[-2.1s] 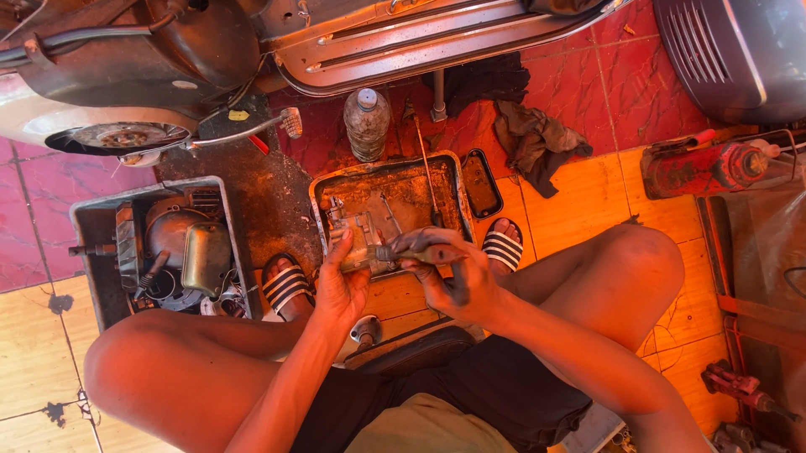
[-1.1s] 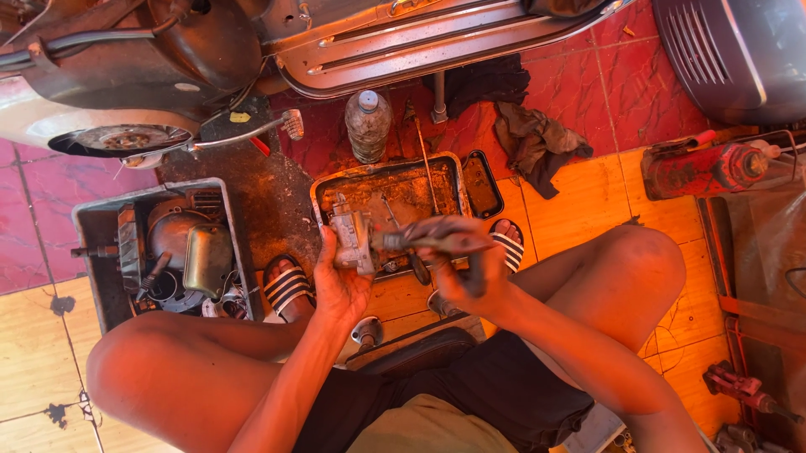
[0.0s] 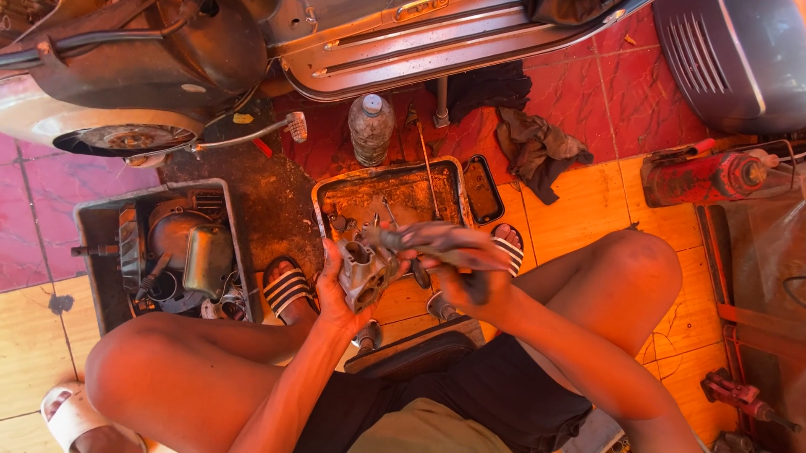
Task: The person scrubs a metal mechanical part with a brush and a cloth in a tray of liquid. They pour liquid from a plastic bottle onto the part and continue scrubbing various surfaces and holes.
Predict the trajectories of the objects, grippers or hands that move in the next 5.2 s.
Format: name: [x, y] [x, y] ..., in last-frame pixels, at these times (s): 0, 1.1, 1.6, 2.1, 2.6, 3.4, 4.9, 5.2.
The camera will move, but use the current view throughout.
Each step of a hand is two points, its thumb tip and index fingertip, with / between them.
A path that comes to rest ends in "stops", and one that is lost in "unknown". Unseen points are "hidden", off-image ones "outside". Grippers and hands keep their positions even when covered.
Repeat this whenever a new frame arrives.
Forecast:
metal carburetor body: [365, 267] [361, 266] [355, 255] [358, 251] [367, 260] [380, 278] [387, 281] [387, 280]
wooden-handled paintbrush: [441, 249] [433, 263] [408, 274] [411, 285] [446, 238] [431, 276] stops
left hand: [325, 243]/[374, 229] [331, 240]/[365, 228] [322, 238]/[369, 229] [327, 237]/[375, 232] [351, 256]/[371, 235] [381, 296]/[383, 241] [394, 285]/[396, 243] [391, 288]/[394, 242]
right hand: [420, 252]/[434, 247] [404, 269]/[415, 260] [393, 293]/[408, 270] [391, 298]/[400, 280] [426, 243]/[443, 230] [429, 284]/[410, 272] [441, 297]/[423, 288] [437, 286]/[425, 276]

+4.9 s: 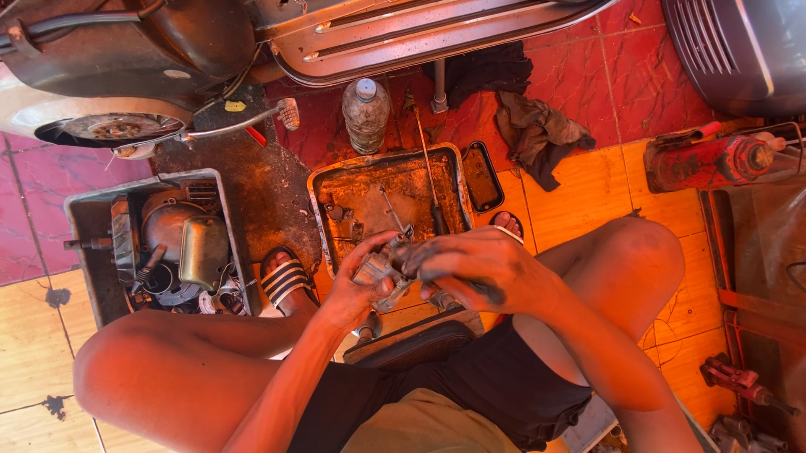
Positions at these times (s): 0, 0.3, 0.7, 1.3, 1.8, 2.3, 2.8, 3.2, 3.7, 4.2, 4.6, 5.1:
metal carburetor body: [384, 271] [384, 270] [380, 272] [382, 277] [376, 269] [371, 264] [353, 262] [336, 254] [348, 246] [326, 232] [333, 235] [327, 202]
wooden-handled paintbrush: [428, 262] [433, 264] [425, 256] [466, 222] [439, 257] [436, 261] [433, 262] [418, 273] [429, 253] [414, 218] [414, 259] [427, 216]
left hand: [391, 275]/[393, 232] [388, 277]/[391, 230] [386, 278]/[389, 224] [383, 286]/[386, 223] [383, 271]/[379, 223] [347, 250]/[366, 222] [315, 234]/[355, 212] [308, 236]/[344, 213] [317, 233]/[357, 214] [290, 222]/[328, 196] [296, 215]/[332, 200] [277, 187]/[315, 169]
right hand: [438, 288]/[419, 279] [434, 276]/[421, 266] [408, 269]/[398, 255] [461, 234]/[473, 214] [433, 264]/[446, 245] [416, 265]/[417, 253] [407, 262]/[412, 245] [390, 282]/[402, 271] [400, 269]/[411, 261] [395, 240]/[402, 223] [398, 272]/[404, 261] [423, 233]/[423, 220]

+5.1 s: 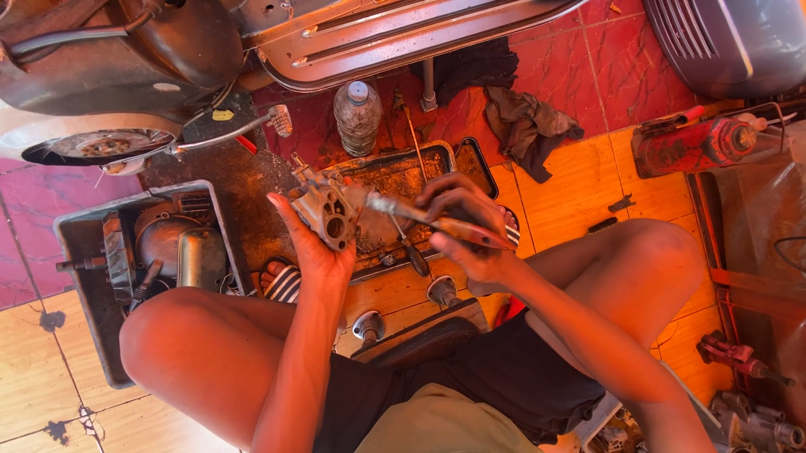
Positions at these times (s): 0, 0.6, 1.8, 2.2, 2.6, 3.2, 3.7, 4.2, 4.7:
metal carburetor body: [326, 210] [327, 203] [365, 208] [376, 210] [370, 211] [363, 213] [356, 219] [367, 220] [373, 225]
wooden-handled paintbrush: [431, 220] [390, 231] [421, 222] [432, 228] [428, 228] [417, 247] [433, 233] [444, 228] [453, 219]
left hand: [276, 198]/[312, 178] [291, 184]/[331, 175] [334, 178]/[362, 180] [348, 189]/[369, 187] [344, 185]/[357, 189] [329, 184]/[350, 187] [329, 189]/[356, 187] [336, 192]/[363, 186] [359, 214]/[347, 209]
right hand: [428, 237]/[427, 224] [387, 237]/[386, 234] [399, 219]/[418, 224] [412, 223]/[426, 229] [402, 225]/[421, 236] [395, 242]/[415, 253] [408, 235]/[423, 243] [422, 229]/[433, 239] [427, 208]/[445, 224]

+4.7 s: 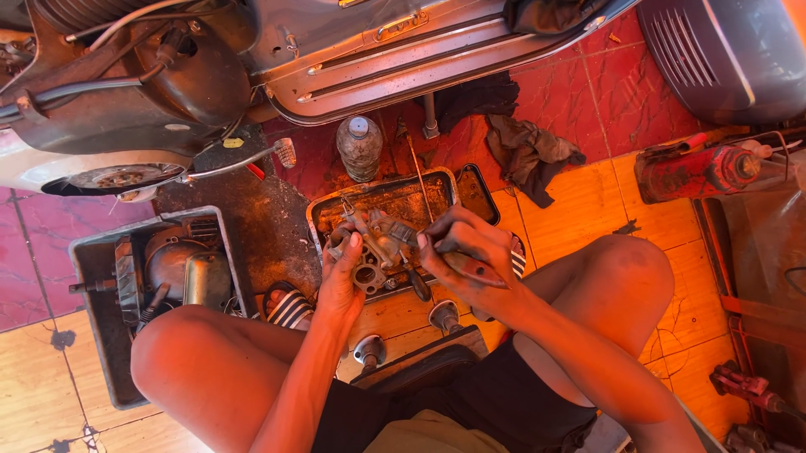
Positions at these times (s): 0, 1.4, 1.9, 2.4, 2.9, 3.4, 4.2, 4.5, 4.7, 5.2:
metal carburetor body: [370, 252] [377, 256] [379, 256] [378, 259] [376, 263] [379, 257] [384, 266] [384, 269] [385, 268] [358, 256]
wooden-handled paintbrush: [441, 254] [432, 261] [433, 260] [439, 255] [455, 246] [445, 249] [445, 238] [449, 239] [445, 242] [444, 269]
left hand: [355, 242]/[346, 236] [393, 249]/[381, 234] [406, 257]/[380, 241] [386, 251]/[371, 235] [337, 263]/[361, 239] [392, 247]/[373, 239] [402, 248]/[387, 247] [373, 241]/[380, 241] [353, 229]/[390, 238] [318, 229]/[355, 219]
right hand: [416, 244]/[434, 259] [406, 251]/[421, 267] [407, 250]/[423, 265] [417, 246]/[431, 257] [425, 227]/[447, 244] [420, 240]/[434, 254] [420, 225]/[437, 238] [423, 225]/[436, 235] [424, 226]/[444, 237] [421, 260]/[441, 273]

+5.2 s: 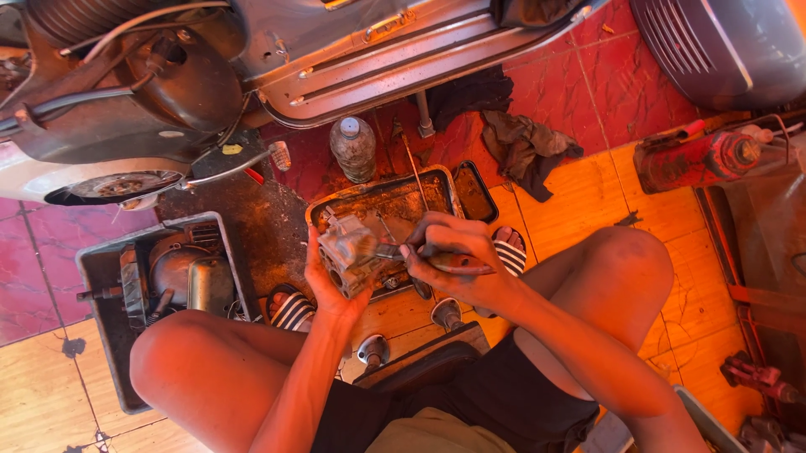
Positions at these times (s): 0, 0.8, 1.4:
wooden-handled paintbrush: [431, 259] [418, 265] [415, 274]
left hand: [310, 227]/[349, 217] [297, 237]/[349, 213] [297, 241]/[337, 231]
right hand: [407, 252]/[428, 264] [391, 256]/[411, 275] [389, 269]/[412, 281]

